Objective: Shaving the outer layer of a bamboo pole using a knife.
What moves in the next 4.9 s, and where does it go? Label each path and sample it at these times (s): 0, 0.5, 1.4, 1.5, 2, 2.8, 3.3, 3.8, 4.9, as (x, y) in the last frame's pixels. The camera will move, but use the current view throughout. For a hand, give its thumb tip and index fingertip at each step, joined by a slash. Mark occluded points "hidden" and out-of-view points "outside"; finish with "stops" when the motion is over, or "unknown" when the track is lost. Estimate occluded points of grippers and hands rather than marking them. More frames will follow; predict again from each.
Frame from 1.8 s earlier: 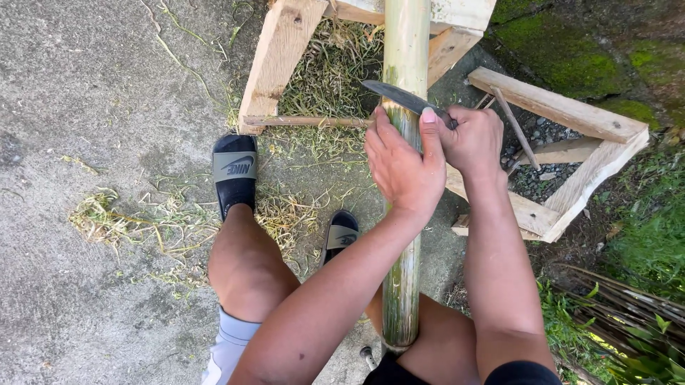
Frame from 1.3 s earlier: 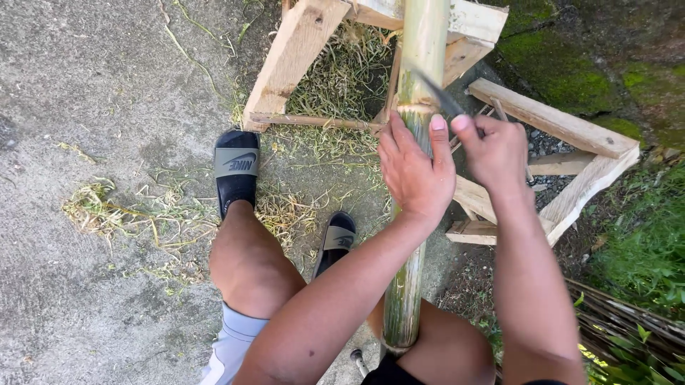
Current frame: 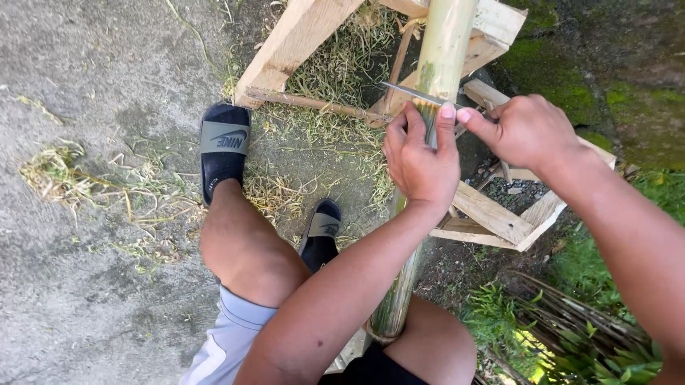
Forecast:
right hand: (459, 121)/(503, 144) (457, 118)/(479, 146) (446, 128)/(491, 145) (448, 127)/(495, 142) (449, 126)/(492, 135) (448, 127)/(492, 128) (449, 121)/(486, 132) (451, 119)/(493, 135) (449, 120)/(491, 142)

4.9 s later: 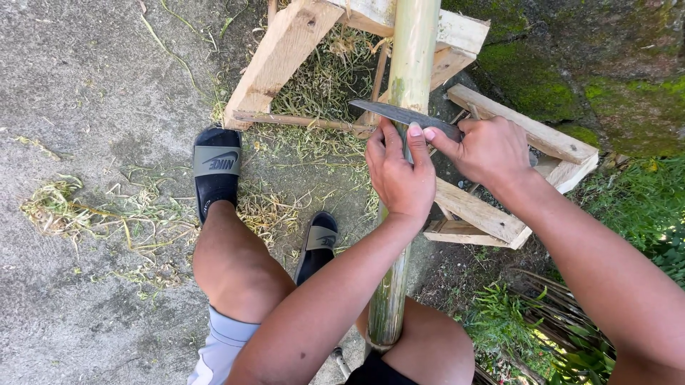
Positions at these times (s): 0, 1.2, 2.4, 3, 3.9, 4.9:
long steel knife: (439, 127) (450, 126) (453, 134) (453, 134) (459, 126) (445, 122)
right hand: (425, 135)/(468, 152) (428, 132)/(476, 149) (436, 142)/(475, 159) (437, 143)/(476, 159) (439, 136)/(484, 148) (438, 132)/(484, 152)

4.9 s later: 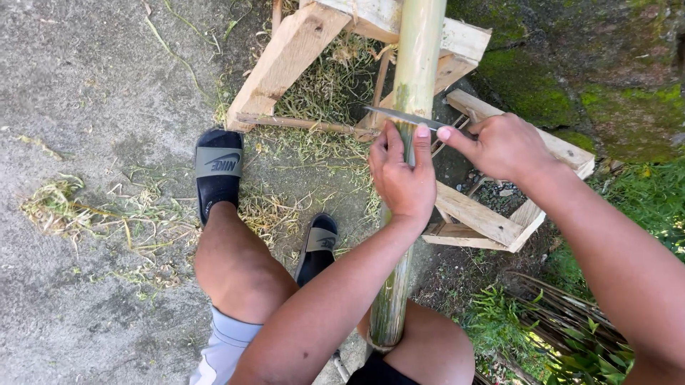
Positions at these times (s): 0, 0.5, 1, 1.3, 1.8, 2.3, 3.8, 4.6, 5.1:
long steel knife: (447, 128) (444, 121) (468, 111) (470, 120) (436, 117) (466, 122) (436, 127) (458, 129) (476, 115)
left hand: (426, 131)/(388, 121) (432, 128)/(388, 118) (427, 119)/(389, 114) (426, 124)/(397, 117) (428, 124)/(394, 115) (424, 124)/(390, 116) (406, 119)/(393, 111) (427, 126)/(388, 113) (414, 122)/(390, 112)
right hand: (440, 137)/(485, 158) (447, 123)/(467, 131) (444, 122)/(499, 134) (442, 133)/(496, 141) (437, 130)/(467, 157) (442, 130)/(489, 141) (415, 136)/(460, 153) (437, 137)/(483, 146) (450, 127)/(502, 131)

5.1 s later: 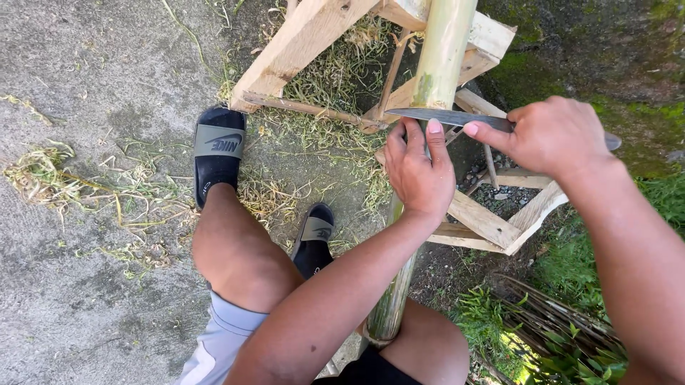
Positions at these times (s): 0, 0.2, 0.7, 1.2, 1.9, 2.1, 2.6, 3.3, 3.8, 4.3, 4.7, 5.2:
long steel knife: (498, 124) (508, 116) (513, 123) (498, 140) (487, 140) (498, 135) (491, 133) (495, 124) (455, 126) (472, 136) stops
left hand: (437, 126)/(411, 113) (431, 122)/(414, 111) (422, 121)/(423, 122) (416, 121)/(423, 121) (424, 125)/(415, 116) (424, 124)/(418, 116) (424, 122)/(421, 116) (412, 121)/(420, 123) (419, 108)/(433, 125) (426, 124)/(420, 112) (428, 123)/(414, 109) (429, 123)/(414, 110)
right hand: (471, 134)/(521, 142) (472, 127)/(531, 138) (470, 138)/(543, 147) (457, 147)/(521, 162) (457, 144)/(508, 161) (463, 142)/(521, 159) (459, 141)/(511, 154) (452, 136)/(520, 142) (443, 137)/(483, 165) (451, 144)/(494, 160) stops

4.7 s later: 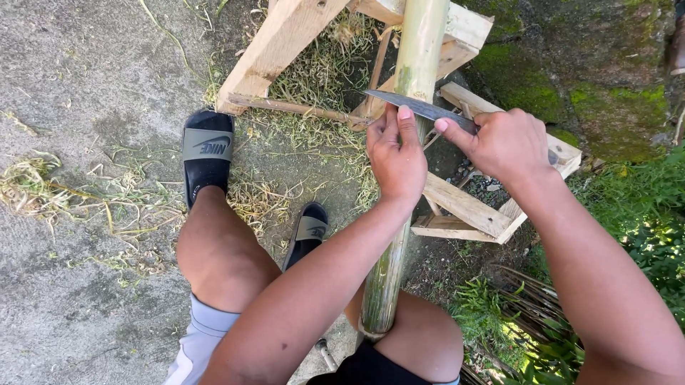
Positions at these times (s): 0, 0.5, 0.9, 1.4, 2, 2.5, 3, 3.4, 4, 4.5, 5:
long steel knife: (457, 121) (457, 123) (455, 124) (458, 120) (472, 90) (446, 102) (441, 97) (435, 115) (428, 81) (438, 113) (429, 108)
green bamboo pole: (402, 168) (403, 167) (403, 166) (401, 169) (401, 179) (382, 175) (387, 176) (398, 174) stops
left hand: (408, 112)/(395, 99) (408, 112)/(395, 100) (408, 111)/(395, 100) (407, 110)/(397, 101) (406, 107)/(390, 102) (366, 67)/(377, 77) (393, 69)/(385, 76) (402, 87)/(400, 82) (406, 78)/(392, 75) (409, 96)/(399, 88) (403, 95)/(397, 84)
right hand: (438, 128)/(482, 147) (438, 130)/(478, 147) (435, 128)/(476, 146) (433, 129)/(482, 147) (470, 116)/(430, 149) (436, 129)/(407, 155) (435, 125)/(404, 150) (425, 117)/(448, 142) (417, 93)/(442, 123) (415, 121)/(456, 133) (413, 108)/(442, 135)

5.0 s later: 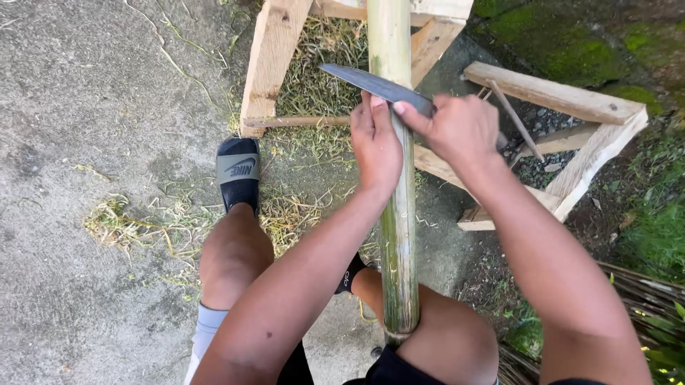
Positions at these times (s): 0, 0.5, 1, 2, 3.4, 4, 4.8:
long steel knife: (414, 102) (412, 91) (429, 103) (435, 105) (479, 88) (543, 176) (528, 164)
green bamboo pole: (396, 169) (393, 173) (394, 168) (393, 168) (395, 169) (388, 168) (413, 177)
left hand: (377, 97)/(377, 87) (372, 90)/(382, 98) (376, 97)/(383, 99) (374, 95)/(378, 91) (373, 77)/(378, 77) (406, 61)/(375, 57) (452, 105)/(429, 72)
right hand: (396, 106)/(438, 124) (390, 105)/(440, 111) (400, 117)/(454, 113) (409, 119)/(462, 121) (497, 74)/(452, 127) (515, 183)/(493, 212) (500, 165)/(492, 194)

